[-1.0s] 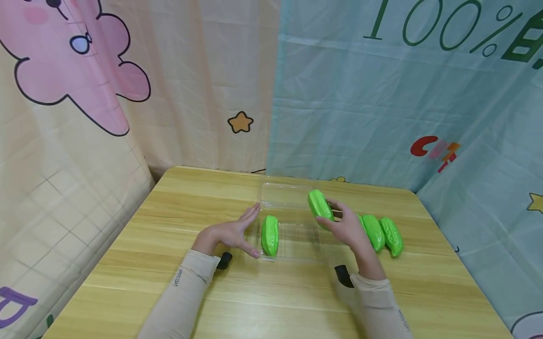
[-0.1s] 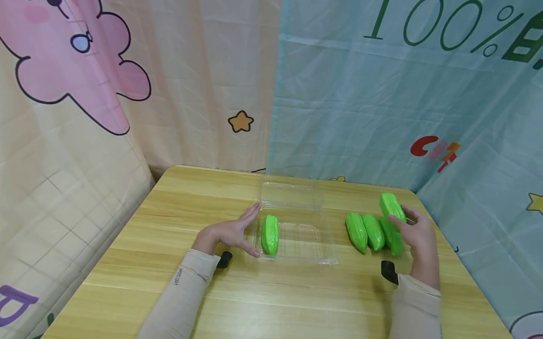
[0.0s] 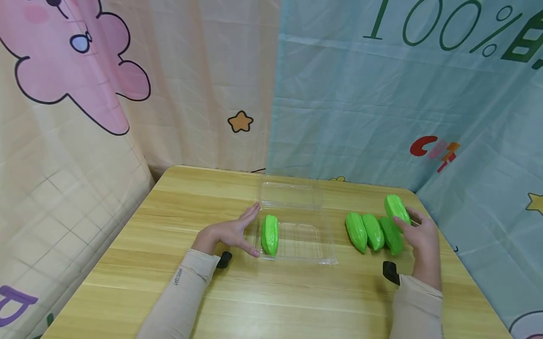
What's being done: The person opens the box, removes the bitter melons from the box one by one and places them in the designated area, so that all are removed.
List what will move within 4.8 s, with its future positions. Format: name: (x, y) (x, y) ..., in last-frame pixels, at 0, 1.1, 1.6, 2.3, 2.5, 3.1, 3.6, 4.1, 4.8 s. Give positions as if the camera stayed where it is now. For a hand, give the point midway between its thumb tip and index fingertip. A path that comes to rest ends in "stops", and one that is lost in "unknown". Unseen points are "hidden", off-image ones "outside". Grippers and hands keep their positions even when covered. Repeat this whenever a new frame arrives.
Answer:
green bitter melon: (398, 212) (396, 233) stops
right hand: (400, 211) (405, 231) (407, 227) (412, 217) (405, 209) (375, 199) (344, 199) (304, 212) (272, 234)

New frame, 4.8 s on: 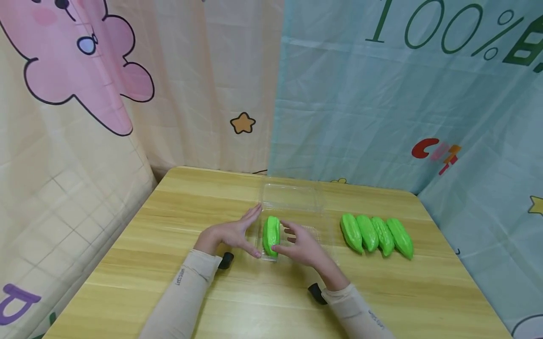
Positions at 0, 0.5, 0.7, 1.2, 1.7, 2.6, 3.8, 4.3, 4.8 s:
green bitter melon: (271, 235) (276, 233) (277, 233) (279, 232) (284, 222) (338, 200) (413, 225) (418, 233) (414, 235)
right hand: (273, 235) (272, 237) (275, 237) (278, 235) (284, 227) (340, 205) (423, 227) (428, 237) (426, 239)

